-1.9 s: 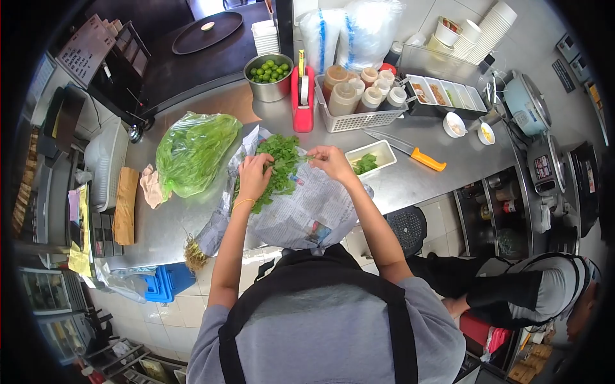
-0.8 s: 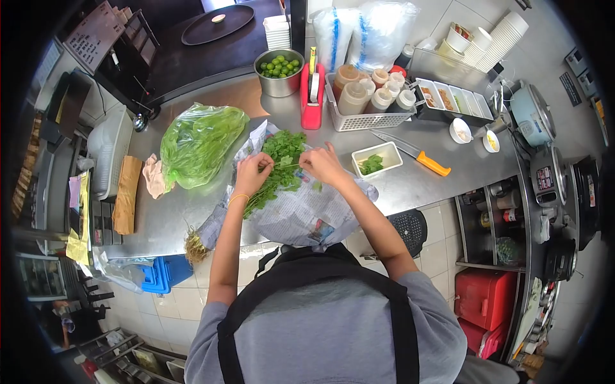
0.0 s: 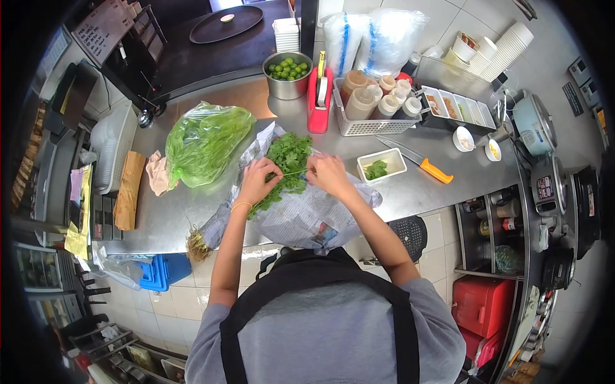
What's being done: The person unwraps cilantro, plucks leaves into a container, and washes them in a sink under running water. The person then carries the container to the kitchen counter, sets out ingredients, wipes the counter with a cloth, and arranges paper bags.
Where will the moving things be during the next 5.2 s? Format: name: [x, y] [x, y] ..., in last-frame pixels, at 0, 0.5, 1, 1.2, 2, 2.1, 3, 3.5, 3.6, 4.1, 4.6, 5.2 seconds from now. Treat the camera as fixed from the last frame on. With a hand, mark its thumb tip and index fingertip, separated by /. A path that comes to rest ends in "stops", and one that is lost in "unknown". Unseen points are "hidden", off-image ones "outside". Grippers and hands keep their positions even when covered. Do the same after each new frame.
cilantro sprig: [304, 174] [339, 176] [359, 171] [366, 166] [376, 169] [376, 169] hidden hidden hidden hidden hidden hidden
plucked cilantro leaves: hidden hidden hidden hidden hidden hidden [259, 155] [258, 152] [260, 151] [273, 152] [276, 150] [377, 166]
left hand: [279, 180]/[278, 176] [283, 186]/[280, 183] [287, 184]/[283, 180] [287, 183]/[282, 181] [271, 171]/[270, 167] [271, 172]/[271, 167] [256, 166]/[261, 166] [260, 167]/[263, 166] [261, 167]/[264, 165] [264, 169]/[267, 169] [270, 174]/[272, 171] [271, 172]/[272, 169]
right hand: [311, 172]/[313, 172] [340, 153]/[336, 151] [374, 149]/[369, 148] [382, 147]/[379, 145] [292, 163]/[291, 159] [290, 164]/[291, 161] [288, 165]/[285, 160] [267, 158]/[264, 158] [266, 159]/[266, 161] [280, 148]/[283, 147] [280, 154]/[281, 152] [381, 149]/[382, 147]

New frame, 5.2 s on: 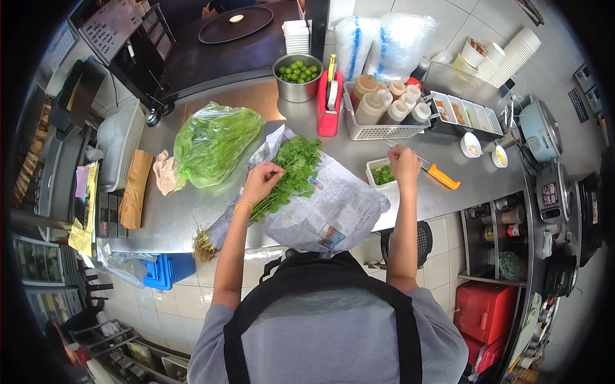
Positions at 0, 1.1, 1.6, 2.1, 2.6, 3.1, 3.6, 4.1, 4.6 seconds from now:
bunch of cilantro with roots: [283, 184] [285, 183] [282, 187] [290, 177] [286, 180] [276, 185] [265, 200] [260, 198] [268, 207]
newspaper wrapping: [307, 205] [307, 205] [307, 205] [307, 205] [307, 205] [306, 203] [276, 184] [269, 176] [276, 198]
left hand: [280, 175]/[281, 172] [282, 175]/[278, 175] [278, 177]/[277, 175] [280, 177]/[279, 174] [252, 189]/[249, 177] [242, 206]/[232, 194] [247, 218]/[242, 206] [250, 230]/[244, 216] [269, 231]/[264, 207]
right hand: [390, 155]/[391, 153] [293, 165]/[294, 162] [285, 171]/[283, 171] [286, 171]/[289, 170] [399, 166]/[400, 164] [370, 218]/[373, 231] [283, 176]/[274, 174] [288, 203]/[272, 183] [323, 201]/[300, 183]

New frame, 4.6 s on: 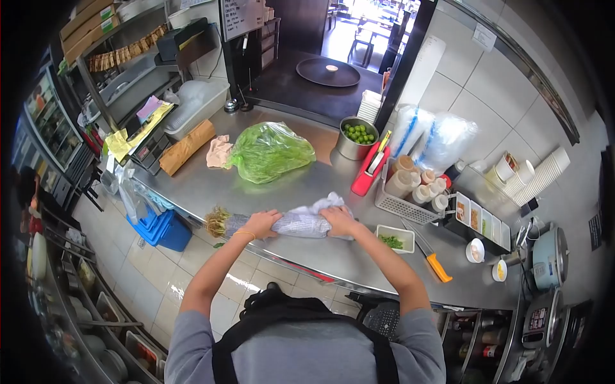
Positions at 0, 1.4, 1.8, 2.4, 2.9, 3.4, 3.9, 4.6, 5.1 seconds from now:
small white rectangular container: [394, 239] [394, 239] [394, 241] [269, 222] [128, 255] [99, 213] [49, 234] [45, 194] [40, 188]
bunch of cilantro with roots: [283, 224] [320, 96] [307, 93] [307, 93] [307, 93] hidden hidden hidden hidden
newspaper wrapping: [293, 223] [325, 96] [312, 94] [312, 94] [312, 94] hidden hidden hidden hidden
plucked cilantro leaves: [390, 242] [390, 242] [389, 242] [270, 225] [132, 257] [102, 215] [51, 235] [47, 195] [41, 189]
left hand: [275, 238]/[282, 218] [299, 90]/[311, 77] [266, 136]/[279, 129] [194, 266]/[192, 247] [122, 301]/[117, 293] [76, 245]/[75, 239] [47, 241]/[50, 247] [42, 194]/[44, 196] [38, 187]/[39, 190]
right hand: [330, 239]/[320, 216] [365, 109]/[365, 112] [391, 235]/[390, 252] [268, 232]/[272, 226] [123, 250]/[127, 249] [94, 209]/[97, 208] [49, 226]/[49, 227] [62, 117]/[68, 110] [87, 84]/[89, 81]

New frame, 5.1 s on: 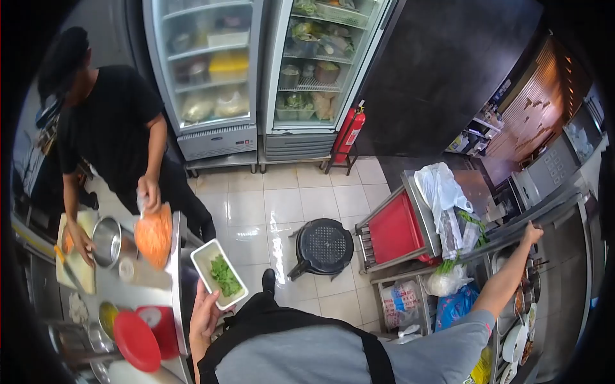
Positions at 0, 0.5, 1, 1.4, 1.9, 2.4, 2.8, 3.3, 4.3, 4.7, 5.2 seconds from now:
small white rectangular container: [219, 275] [264, 176] [285, 150] [350, 130] [385, 104] [455, 110] [467, 116] [487, 133] [529, 181] [543, 210] [549, 237]
plucked cilantro leaves: [225, 276] [268, 177] [289, 152] [351, 130] [386, 106] [454, 110] [466, 116] [487, 133] [528, 181] [542, 209] [548, 237]
left hand: [217, 293]/[209, 272] [259, 179]/[254, 170] [283, 146]/[278, 142] [350, 123]/[344, 121] [390, 98]/[385, 98] [452, 105]/[452, 108] [466, 110]/[465, 113] [487, 127]/[487, 130] [528, 178]/[528, 182] [542, 208]/[541, 212] [548, 235]/[546, 239]
right hand: [530, 221]/[535, 227] [531, 231]/[538, 237] [534, 238]/[539, 243] [536, 255]/[534, 261] [533, 261]/[535, 268] [497, 212]/[492, 216] [519, 154]/[522, 153] [517, 153]/[519, 153] [529, 186]/[530, 188] [540, 214]/[542, 216] [553, 253]/[555, 255]

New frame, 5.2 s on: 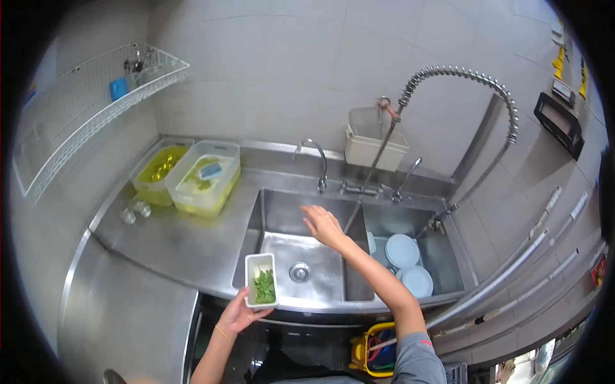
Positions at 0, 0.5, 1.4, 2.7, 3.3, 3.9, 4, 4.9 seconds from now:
small white rectangular container: [260, 280] [274, 206] [298, 193] [298, 201] [297, 205] [303, 222] [303, 224] [307, 228]
plucked cilantro leaves: [264, 286] [272, 210] [298, 197] [298, 204] [297, 208] [302, 223] [303, 222] [306, 238]
curved chrome faucet spout: [310, 143] [303, 147] [320, 158] stops
left hand: [249, 290]/[260, 286] [266, 212]/[267, 212] [292, 197]/[293, 200] [295, 206]/[293, 206] [293, 214]/[289, 209] [297, 231]/[292, 222] [298, 234]/[293, 226] [301, 238]/[296, 228]
right hand: [306, 221]/[304, 210] [297, 147]/[302, 143] [318, 180]/[320, 174] [304, 204]/[307, 206] [322, 179]/[333, 177] [304, 222]/[300, 220] [307, 218]/[303, 216] [314, 234]/[310, 236]

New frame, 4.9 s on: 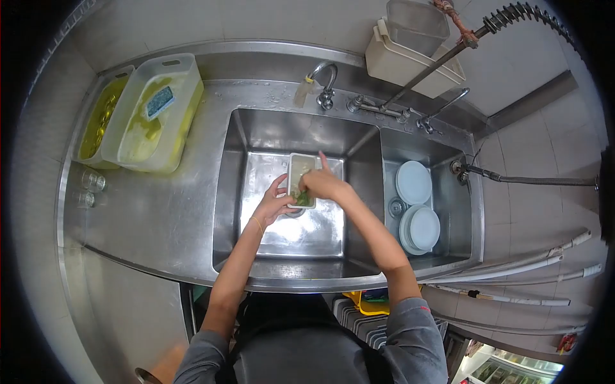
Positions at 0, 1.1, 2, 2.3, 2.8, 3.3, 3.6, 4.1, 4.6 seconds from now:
small white rectangular container: [303, 180] [307, 191] [316, 201] [322, 197] [344, 165] [284, 131] [286, 120] [281, 118] [281, 117]
plucked cilantro leaves: [302, 197] [304, 202] hidden hidden hidden [283, 150] [287, 135] [284, 131] [286, 127]
left hand: [294, 200]/[286, 177] [299, 213]/[292, 185] [308, 209]/[307, 192] [322, 201]/[318, 184] [346, 184]/[348, 163] [272, 140]/[276, 132] [274, 131]/[278, 122] [272, 128]/[267, 120] [278, 127]/[268, 121]
right hand: [312, 191]/[307, 193] [307, 199]/[305, 195] [305, 218]/[299, 214] [308, 210]/[302, 201] [327, 186]/[329, 176] [295, 136]/[289, 125] [326, 94]/[325, 89] [328, 90]/[328, 87] [324, 93]/[328, 93]

